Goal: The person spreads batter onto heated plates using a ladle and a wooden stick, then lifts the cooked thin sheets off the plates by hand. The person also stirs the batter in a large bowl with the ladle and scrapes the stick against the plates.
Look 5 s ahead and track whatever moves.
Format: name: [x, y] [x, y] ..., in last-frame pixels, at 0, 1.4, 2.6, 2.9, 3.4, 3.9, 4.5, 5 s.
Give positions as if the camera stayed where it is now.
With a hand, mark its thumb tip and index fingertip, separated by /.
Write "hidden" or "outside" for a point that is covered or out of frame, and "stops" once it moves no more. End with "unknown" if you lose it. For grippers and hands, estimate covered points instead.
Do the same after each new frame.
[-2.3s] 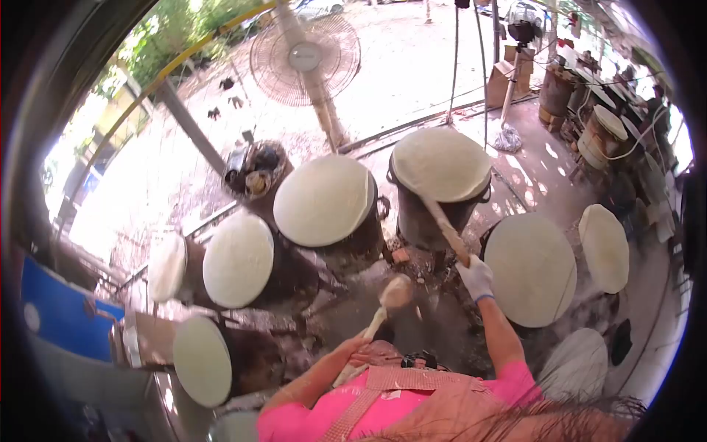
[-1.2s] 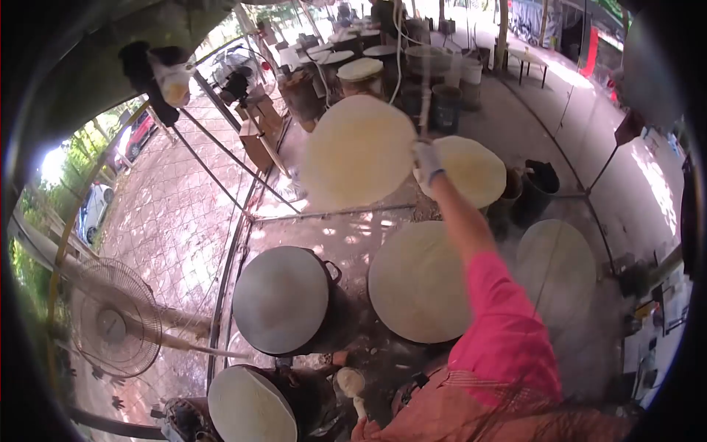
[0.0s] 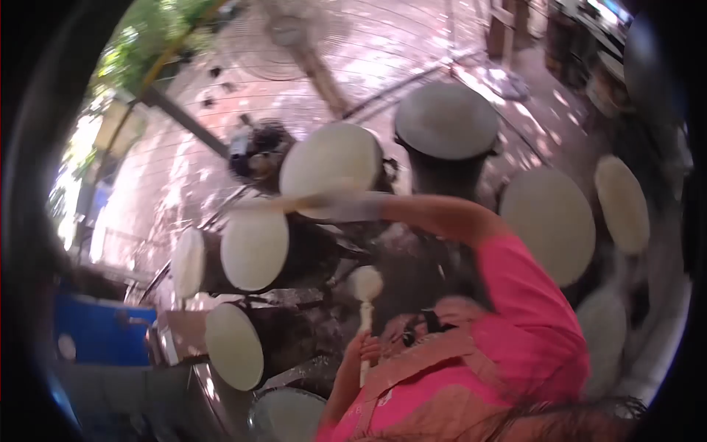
ladle with batter-coated handle: [366, 309] outside outside [280, 368] [421, 116] [430, 100] [390, 125] [386, 128]
flat wooden spreading stick: [276, 204] [309, 417] [255, 409] [330, 339] [517, 149] [496, 111] [489, 120] [446, 123]
left hand: [366, 328]/[361, 344] [327, 439]/[331, 439] outside [286, 374]/[287, 385] [422, 134]/[422, 137] [428, 115]/[426, 100] [381, 146]/[382, 125] [379, 151]/[379, 134]
right hand: [314, 219]/[311, 214] [309, 403]/[305, 393] [288, 395]/[291, 390] [374, 334]/[385, 327] [539, 197]/[543, 202] [501, 147]/[499, 148] [481, 135]/[485, 135] [458, 144]/[458, 141]

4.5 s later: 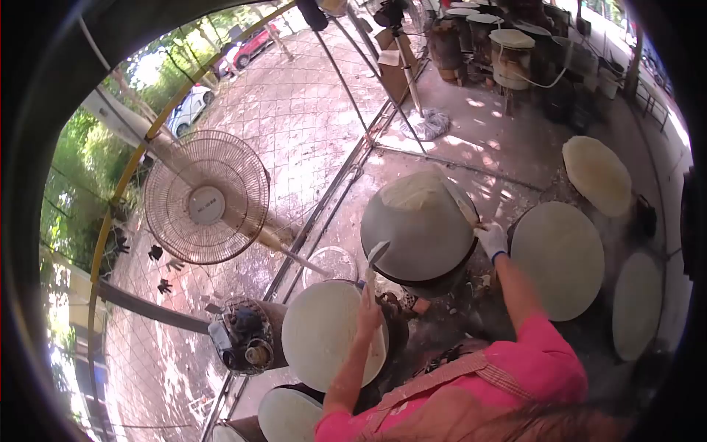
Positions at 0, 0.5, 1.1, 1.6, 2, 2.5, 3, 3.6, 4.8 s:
ladle with batter-coated handle: [371, 272] [369, 279] [373, 318] [378, 329] [377, 338] [375, 347] [376, 364] [367, 384] [387, 363]
flat wooden spreading stick: [464, 208] [423, 234] [427, 194] [410, 223] [403, 227] [413, 243] [436, 253] [439, 296] [469, 253]
left hand: [374, 298]/[364, 277] [377, 308]/[365, 287] [392, 348]/[378, 334] [397, 358]/[389, 352] [394, 364]/[385, 355] [397, 372]/[388, 362] [393, 388]/[388, 382] [376, 416]/[371, 395] [390, 389]/[384, 398]
right hand: [466, 230]/[467, 225] [446, 250]/[444, 246] [458, 208]/[457, 211] [451, 222]/[447, 222] [448, 219]/[446, 219] [458, 221]/[453, 220] [487, 227]/[486, 228] [457, 318]/[462, 314] [482, 286]/[485, 284]

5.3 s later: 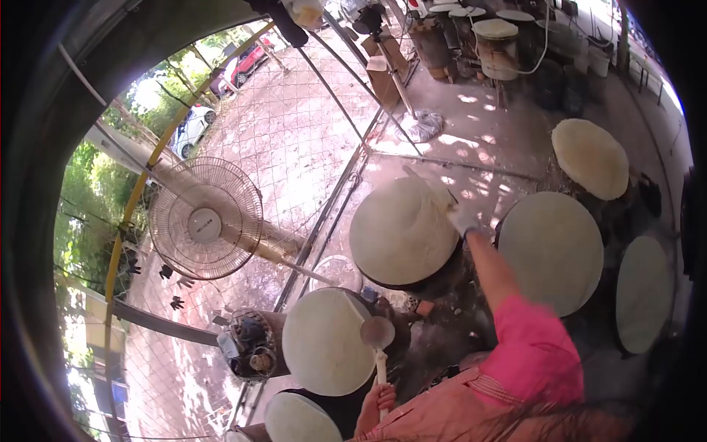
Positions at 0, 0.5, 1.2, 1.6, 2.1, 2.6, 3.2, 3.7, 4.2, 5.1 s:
ladle with batter-coated handle: [380, 358] [362, 373] [360, 321] [397, 269] [391, 345] outside outside outside outside outside
flat wooden spreading stick: [431, 192] [457, 242] [452, 225] [438, 262] [406, 291] [328, 425] outside outside [237, 433] outside
left hand: [386, 386]/[381, 392] [371, 398]/[367, 409] [363, 333]/[361, 342] [406, 270]/[405, 275] [393, 351]/[394, 360] outside outside outside outside outside
right hand: [450, 210]/[457, 210] [458, 263]/[456, 259] [471, 245]/[476, 244] [467, 288]/[471, 285] [462, 321]/[465, 308] [373, 407]/[370, 395] outside outside [249, 441]/[253, 439] outside

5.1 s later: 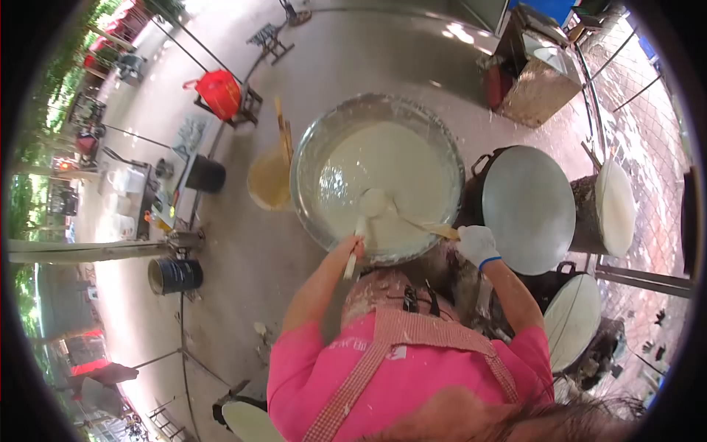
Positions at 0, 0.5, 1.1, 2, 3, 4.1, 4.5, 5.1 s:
ladle with batter-coated handle: [363, 225] [346, 196] [246, 100] [475, 246] [536, 197] [464, 202] [458, 201] [465, 207]
flat wooden spreading stick: [426, 227] [426, 233] [429, 122] [496, 281] [557, 272] [548, 222] [556, 224] [541, 214]
left hand: [367, 239]/[369, 237] [344, 211]/[347, 213] [253, 170]/[256, 141] [456, 256]/[441, 267] [530, 208]/[536, 189] [428, 233]/[437, 210] [422, 231]/[431, 207] [433, 246]/[438, 218]
right hand: [456, 243]/[465, 238] [450, 273]/[463, 268] [477, 223]/[483, 208] [492, 334]/[492, 328] [548, 294]/[549, 292] [538, 250]/[539, 247] [550, 263]/[550, 257] [544, 257]/[541, 252]

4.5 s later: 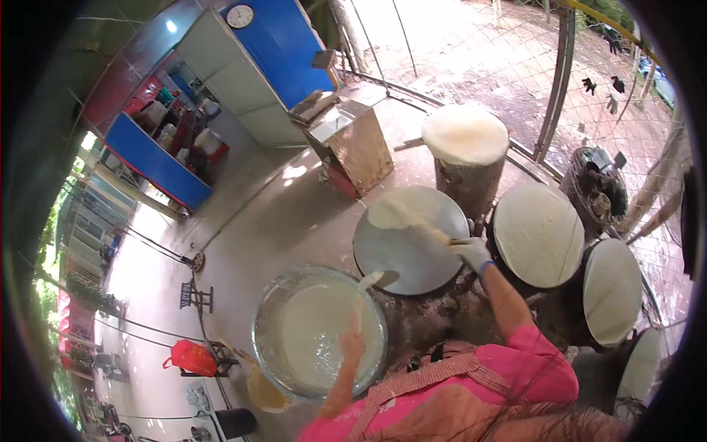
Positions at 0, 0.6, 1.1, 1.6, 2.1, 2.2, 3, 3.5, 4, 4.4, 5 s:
ladle with batter-coated handle: [360, 298] [363, 299] [356, 346] [353, 366] [356, 376] [360, 377] [348, 392] [319, 409] [343, 397] [360, 389] [383, 370]
flat wooden spreading stick: [422, 227] [408, 237] [411, 235] [404, 223] [392, 232] [404, 254] [470, 270] [441, 288] [420, 298] [421, 293] [447, 210]
left hand: [361, 338]/[350, 320] [370, 340]/[355, 323] [377, 366]/[362, 359] [377, 383]/[362, 377] [381, 390]/[366, 385] [383, 390]/[369, 385] [364, 408]/[356, 403] [335, 438]/[332, 416] [354, 420]/[351, 429] [367, 412]/[365, 422] [391, 390]/[386, 400]
right hand: [452, 248]/[450, 243] [446, 250]/[443, 249] [457, 236]/[452, 236] [457, 235]/[450, 235] [442, 228]/[438, 228] [454, 237]/[450, 239] [503, 313]/[502, 304] [456, 325]/[458, 318] [436, 316]/[439, 309] [454, 319]/[458, 315] [467, 231]/[467, 227]

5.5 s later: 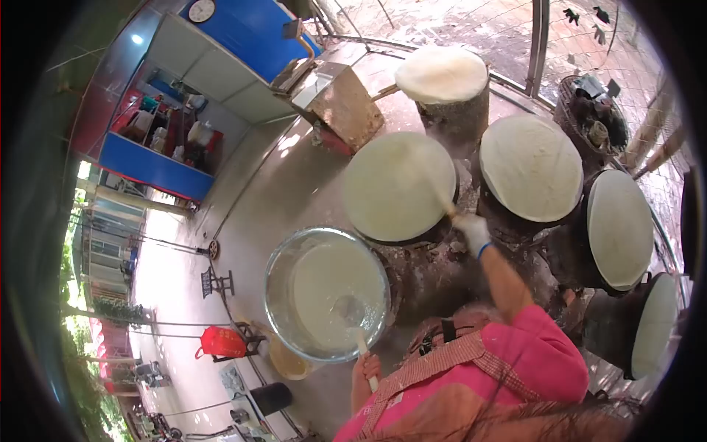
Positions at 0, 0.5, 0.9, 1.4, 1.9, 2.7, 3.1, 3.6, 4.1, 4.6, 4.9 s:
ladle with batter-coated handle: [360, 337] [362, 325] [362, 245] [376, 276] [414, 290] [407, 299] [413, 265] [414, 245] [389, 278] [331, 332] [326, 332]
flat wooden spreading stick: [436, 190] [423, 188] [456, 189] [424, 242] [463, 211] [477, 44] [386, 23] [484, 27] [429, 58] [358, 293] [367, 301]
thin round cooked sheet: [531, 168] [531, 168] [531, 168] [531, 168] [531, 168] [550, 90] [486, 64] [438, 70] [437, 76] stops
left hand: [370, 365]/[366, 375] [359, 330]/[359, 340] [370, 249]/[367, 259] [382, 286]/[385, 300] [409, 313]/[409, 331] [403, 313]/[407, 315] [413, 281]/[417, 271] [420, 260]/[422, 249] [395, 292]/[403, 279] [333, 327]/[334, 323] [322, 331]/[324, 328]
right hand: [456, 222]/[453, 222] [453, 205]/[458, 205] [473, 216]/[479, 214] [460, 271]/[466, 266] [509, 254]/[518, 248] [554, 57]/[553, 56] [432, 8]/[429, 8] [479, 57]/[482, 63] [460, 84]/[462, 81] [378, 273]/[381, 265] [393, 297]/[400, 286]

